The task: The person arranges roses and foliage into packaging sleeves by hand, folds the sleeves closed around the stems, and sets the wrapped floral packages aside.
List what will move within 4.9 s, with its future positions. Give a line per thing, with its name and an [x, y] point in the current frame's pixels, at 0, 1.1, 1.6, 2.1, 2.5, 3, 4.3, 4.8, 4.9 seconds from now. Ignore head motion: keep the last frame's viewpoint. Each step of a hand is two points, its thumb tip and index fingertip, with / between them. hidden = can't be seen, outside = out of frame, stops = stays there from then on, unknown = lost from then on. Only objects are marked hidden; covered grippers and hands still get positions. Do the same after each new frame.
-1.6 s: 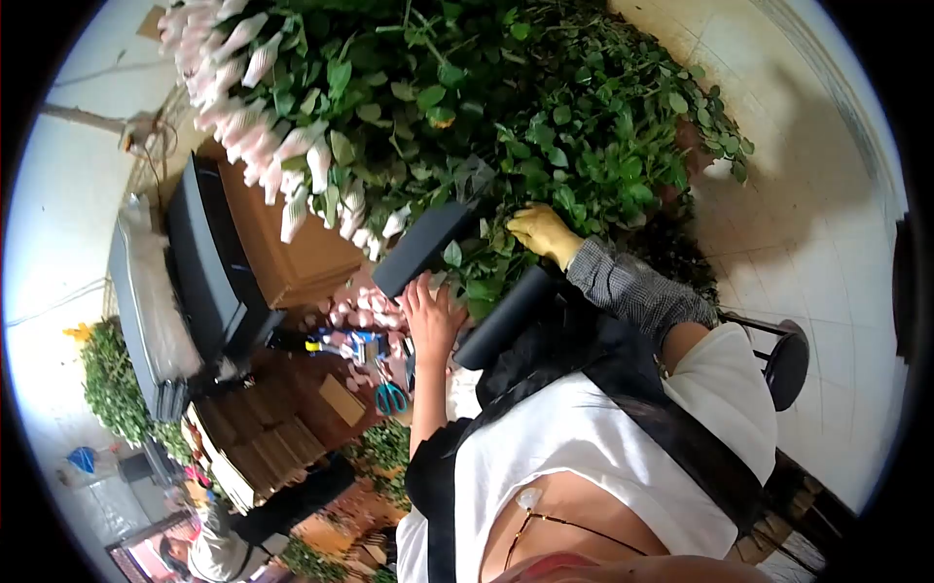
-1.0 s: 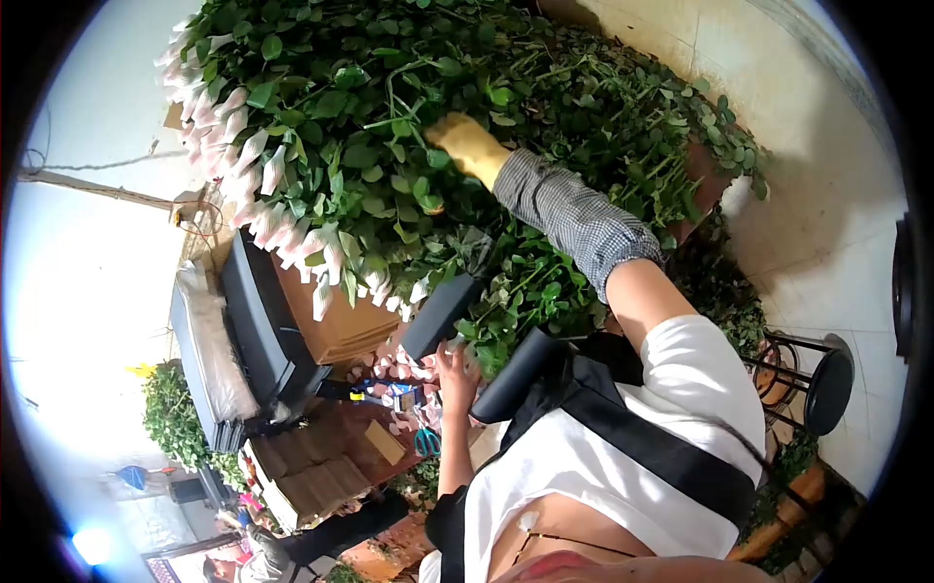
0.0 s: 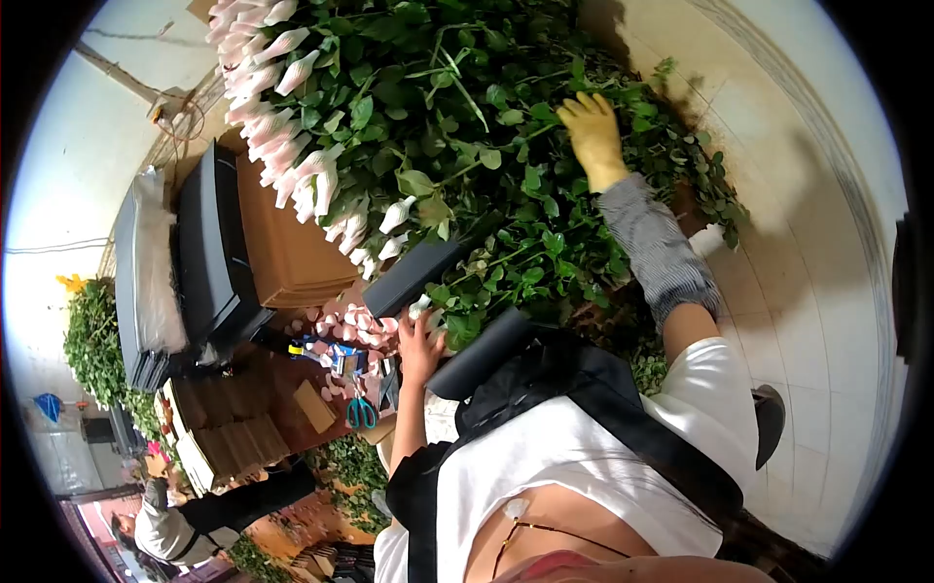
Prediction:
pink rose in white net: [395, 214] [423, 208] [423, 208] [423, 208] [414, 200] stops
white foam bud nets: hidden hidden hidden hidden hidden hidden [377, 377] [428, 336] [420, 341]
left hand: [443, 334]/[427, 309] [442, 334]/[423, 310] [442, 334]/[428, 315] [439, 337]/[411, 309] [441, 338]/[412, 310] [472, 324]/[444, 309] [379, 379]/[379, 387] [433, 335]/[423, 343] [423, 336]/[427, 345]
right hand: [574, 126]/[560, 111] [618, 142]/[580, 130] [577, 221]/[569, 202] [542, 249]/[539, 231] [520, 174]/[519, 155] [500, 234]/[490, 209] [448, 340]/[449, 329] [459, 329]/[470, 318] [462, 325]/[466, 316]

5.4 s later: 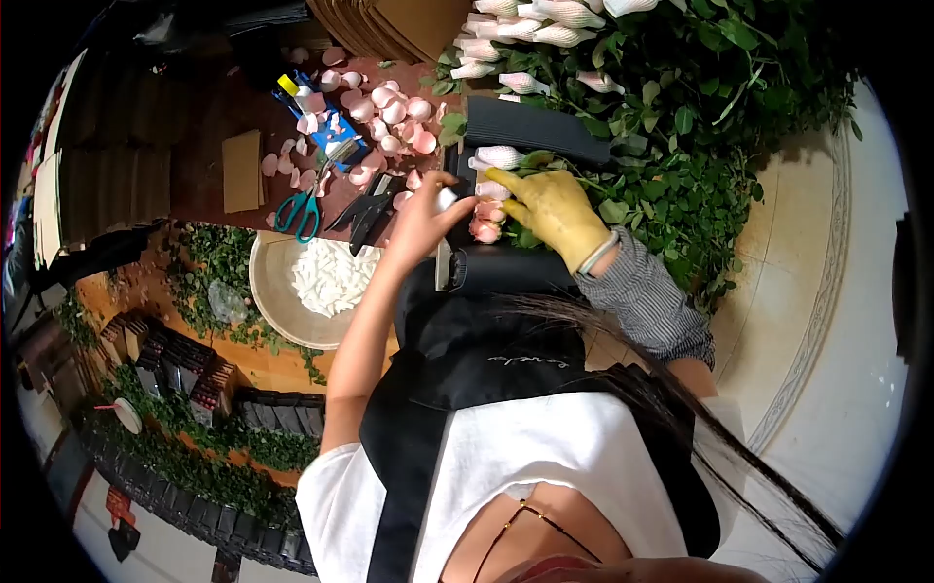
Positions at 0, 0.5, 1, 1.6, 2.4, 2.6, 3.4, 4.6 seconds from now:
long-stemmed pink rose: [498, 156] [498, 156] [498, 156] [518, 160] [508, 160] stops
long-stemmed pink rose: [486, 232] [486, 232] [486, 232] [486, 232] [486, 232] [488, 230] [531, 236] [531, 219]
white foam bud nets: [447, 200] [460, 184] [483, 171] [488, 221] [288, 263] hidden hidden hidden
left hand: [470, 201]/[447, 191] [455, 179]/[458, 183] [494, 169]/[477, 158] [505, 191]/[494, 184] [294, 286]/[268, 279] [380, 240]/[375, 226] [532, 248]/[524, 220] [527, 228]/[529, 209]
right hand: [505, 205]/[490, 174] [525, 194]/[531, 188] [527, 179]/[543, 172] [536, 181]/[539, 165] [529, 230]/[521, 206] [510, 238]/[524, 226] [544, 248]/[546, 227] [538, 236]/[542, 218]

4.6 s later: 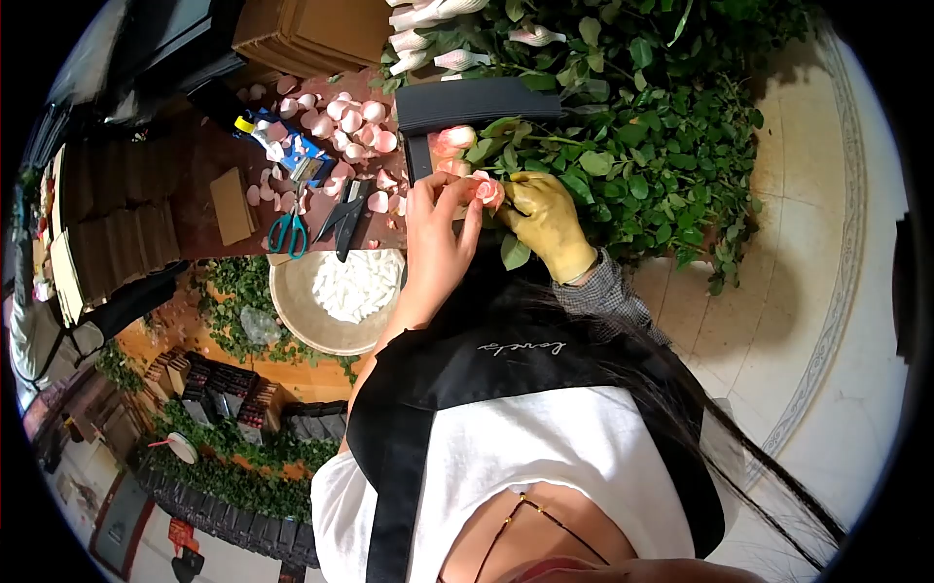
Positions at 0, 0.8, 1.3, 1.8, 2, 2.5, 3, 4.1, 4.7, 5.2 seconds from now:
long-stemmed pink rose: [487, 192] [484, 187] [452, 213] [458, 216] [457, 216] [453, 215] hidden hidden hidden hidden
long-stemmed pink rose: hidden hidden [456, 193] [459, 195] [461, 195] [453, 194] [501, 203] [491, 199] stops
left hand: [474, 203]/[471, 183] [421, 195]/[418, 190] [497, 232]/[474, 229] [499, 228]/[476, 236] [496, 228]/[472, 232] [406, 203]/[408, 198] [468, 208]/[469, 187] [481, 221]/[477, 186] [482, 223]/[479, 188] [488, 217]/[492, 190]
right hand: [500, 208]/[498, 189] [496, 207]/[498, 195] [488, 205]/[487, 194] [471, 199]/[469, 189] [476, 200]/[474, 190] [472, 198]/[476, 188] [513, 211]/[508, 181] [514, 209]/[503, 184] stops

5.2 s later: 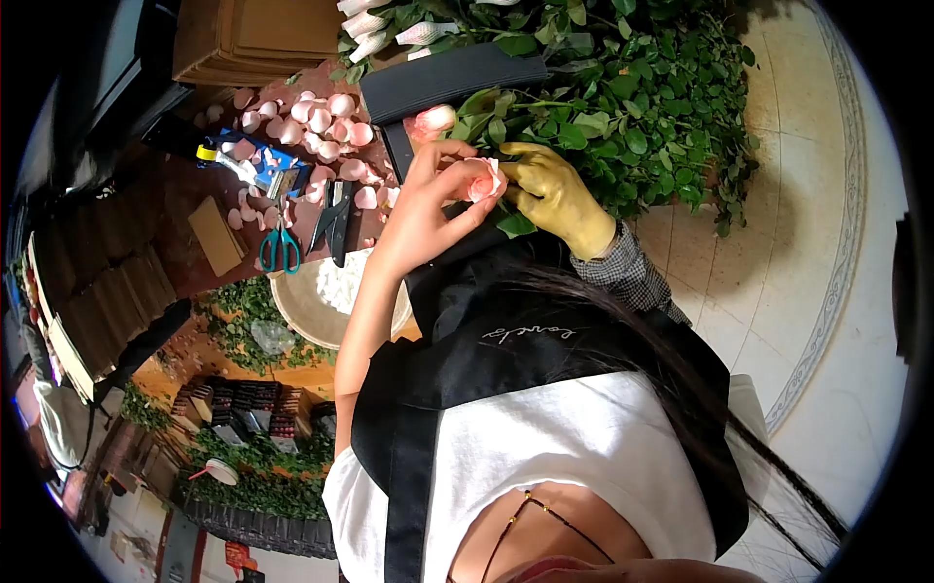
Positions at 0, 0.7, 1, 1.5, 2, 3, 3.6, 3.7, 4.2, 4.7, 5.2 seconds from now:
long-stemmed pink rose: [485, 181] [487, 182] [483, 189] [483, 190] [478, 188] [476, 189] [477, 190] [477, 192] [468, 188] stops
left hand: [487, 204]/[486, 173] [464, 198]/[487, 176] [452, 199]/[465, 184] [467, 206]/[464, 181] [456, 187]/[461, 170] [456, 196]/[465, 179] [460, 194]/[476, 179] [463, 199]/[477, 187] [401, 180]/[394, 187] [475, 208]/[466, 187] [424, 197]/[418, 198]

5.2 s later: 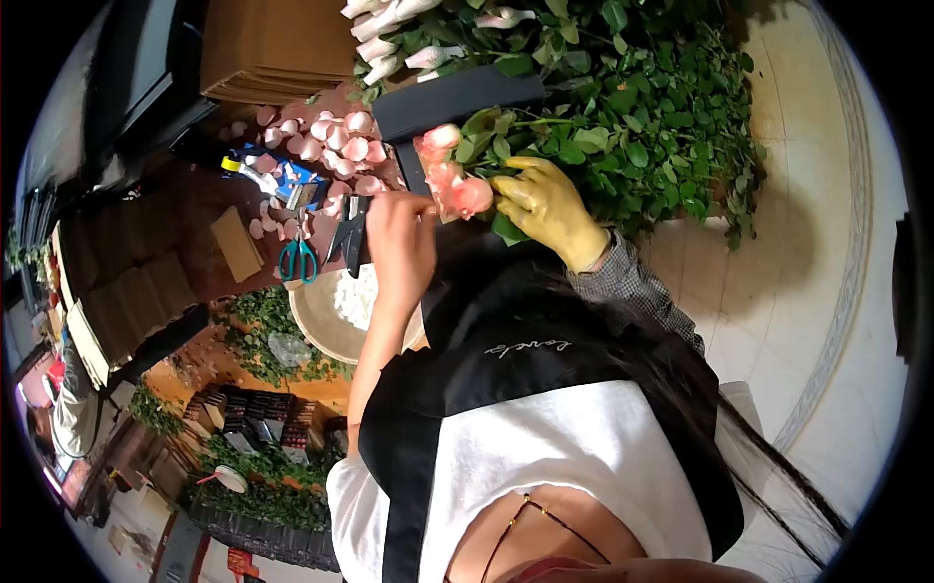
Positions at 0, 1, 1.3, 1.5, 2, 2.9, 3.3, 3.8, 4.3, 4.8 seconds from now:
long-stemmed pink rose: [470, 197] [446, 194] [450, 193] [452, 192] [458, 190] [458, 190] [458, 190] [458, 190] [458, 190] hidden
black divider sheet: hidden hidden hidden hidden hidden hidden hidden hidden [524, 240] [465, 178]
left hand: [430, 209]/[424, 209] [465, 211]/[457, 210] [479, 204]/[462, 207] [482, 199]/[464, 199] [438, 172]/[408, 157] [444, 174]/[421, 161] [483, 206]/[471, 196] [480, 208]/[464, 201] [473, 218]/[460, 193] [344, 216]/[369, 196]
right hand: [498, 202]/[495, 184] [469, 203]/[478, 191] [465, 176]/[476, 167] [471, 177]/[480, 166] [471, 176]/[477, 156] [457, 175]/[439, 137] [463, 164]/[441, 135] [452, 154]/[444, 142] [560, 251]/[556, 241] [487, 212]/[446, 171]

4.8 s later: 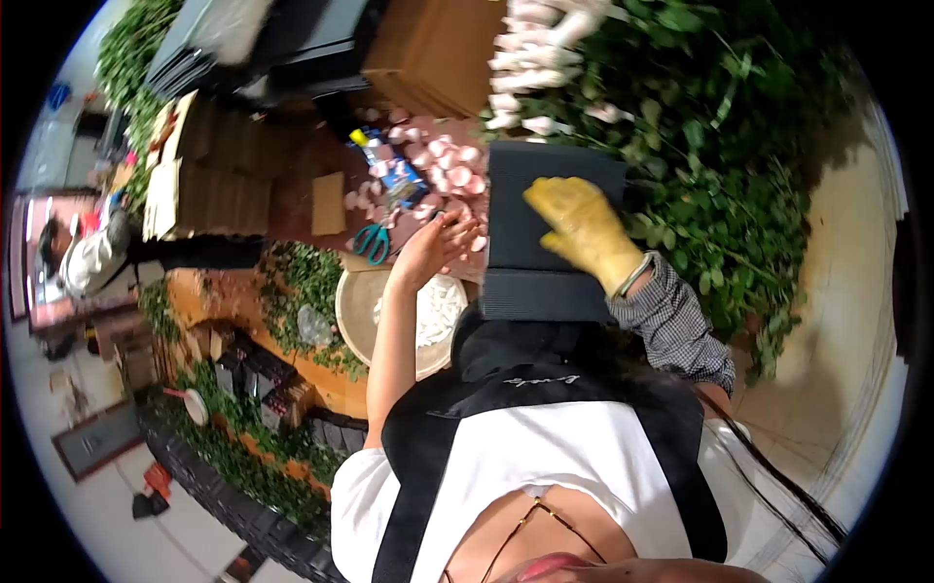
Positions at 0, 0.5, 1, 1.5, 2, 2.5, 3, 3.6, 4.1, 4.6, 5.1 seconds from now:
pink rose in white net: [606, 112] [606, 112] [606, 112] [606, 112] [606, 112] [640, 90] [510, 218] [522, 255] [526, 254] [524, 253] hidden
black divider sheet: [537, 222] [527, 225] [530, 232] [575, 218] stops
small brown cardboard piece: [328, 203] [327, 193] [448, 226] [522, 228] [522, 220] [524, 224] [520, 214] stops
pink rose in white net: hidden hidden hidden hidden hidden hidden hidden hidden [563, 94] [512, 200] [531, 230]
left hand: [434, 216]/[458, 213] [341, 206]/[313, 194] [446, 244]/[446, 204] [520, 222]/[491, 226] [534, 286]/[531, 245] [536, 288]/[527, 243] [514, 220]/[523, 231] [536, 261]/[540, 242] [539, 259]/[541, 240] [538, 258]/[533, 241] [531, 256]/[539, 225]
right hand: [544, 255]/[526, 210] [545, 226]/[528, 190] [540, 215]/[535, 194] [546, 241]/[547, 208] [645, 194]/[632, 176] [722, 159]/[717, 140] [660, 266]/[645, 250] [670, 237]/[666, 210] [713, 167]/[711, 140] [697, 256]/[683, 236] [669, 256]/[668, 229]

